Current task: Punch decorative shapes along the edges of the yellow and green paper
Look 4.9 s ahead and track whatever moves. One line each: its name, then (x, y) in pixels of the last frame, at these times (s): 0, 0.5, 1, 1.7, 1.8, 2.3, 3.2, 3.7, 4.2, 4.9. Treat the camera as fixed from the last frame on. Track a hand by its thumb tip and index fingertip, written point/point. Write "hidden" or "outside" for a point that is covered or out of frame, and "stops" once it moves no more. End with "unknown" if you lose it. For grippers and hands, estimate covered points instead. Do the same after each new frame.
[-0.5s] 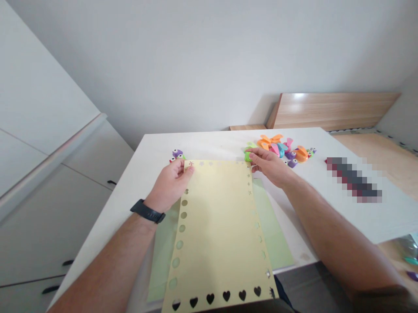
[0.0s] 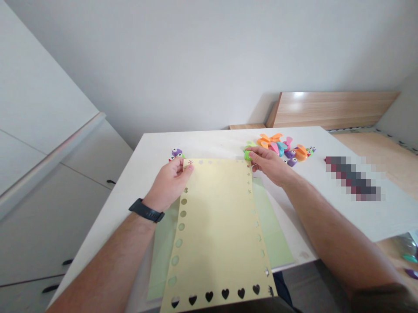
small green craft punch with eyes: (248, 155) (248, 156) (247, 157) (247, 158) (247, 158) (246, 159) (244, 163) stops
right hand: (248, 154)/(245, 153) (249, 155)/(245, 153) (248, 157)/(244, 153) (247, 157)/(244, 154) (247, 157)/(244, 154) (247, 159)/(244, 156) (244, 163)/(241, 162) stops

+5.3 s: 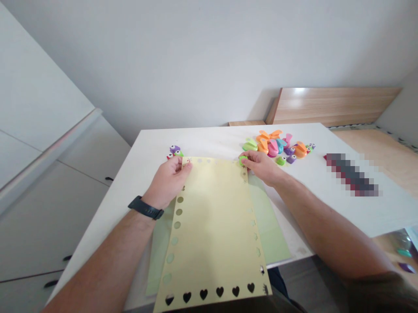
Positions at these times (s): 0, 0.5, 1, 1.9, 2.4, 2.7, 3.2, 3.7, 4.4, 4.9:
small green craft punch with eyes: (242, 160) (243, 159) (245, 158) (249, 148) (252, 146) (254, 147) (271, 145) stops
right hand: (240, 161)/(239, 161) (240, 161)/(239, 161) (242, 158)/(241, 157) (250, 146)/(248, 145) (260, 137)/(250, 151) (261, 137)/(253, 152) (269, 139)/(275, 152) (271, 139)/(274, 151) (267, 142)/(270, 149) (270, 139)/(271, 149)

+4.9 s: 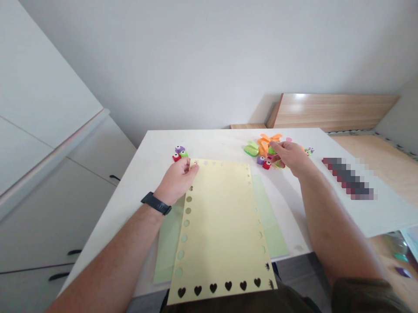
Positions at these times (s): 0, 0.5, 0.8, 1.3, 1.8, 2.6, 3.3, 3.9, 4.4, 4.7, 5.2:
small green craft punch with eyes: (272, 150) (275, 149) (276, 149) (280, 155) hidden hidden hidden (258, 151) (246, 161) stops
left hand: (201, 168)/(196, 171) (200, 169)/(195, 171) (201, 169)/(196, 170) (201, 168)/(198, 171) (202, 170)/(197, 172) (203, 171)/(197, 173) (203, 171)/(197, 173) (205, 169)/(203, 168) (202, 168)/(201, 171) (201, 165)/(199, 172) (195, 157)/(200, 169)
right hand: (270, 142)/(271, 152) (273, 139)/(273, 152) (273, 141)/(274, 151) (277, 149)/(278, 152) unknown

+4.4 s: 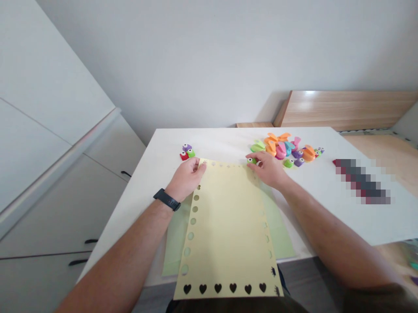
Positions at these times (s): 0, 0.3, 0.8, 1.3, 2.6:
yellow paper with punched edges: (230, 221) (229, 220) (230, 220) (227, 218) (232, 181)
left hand: (208, 166)/(207, 169) (208, 163)/(206, 170) (202, 154)/(207, 167) (209, 163)/(205, 166) (209, 160)/(206, 164)
right hand: (250, 164)/(247, 158) (250, 164)/(246, 158) (252, 164)/(249, 155) (253, 159)/(253, 150) (255, 152)/(257, 160)

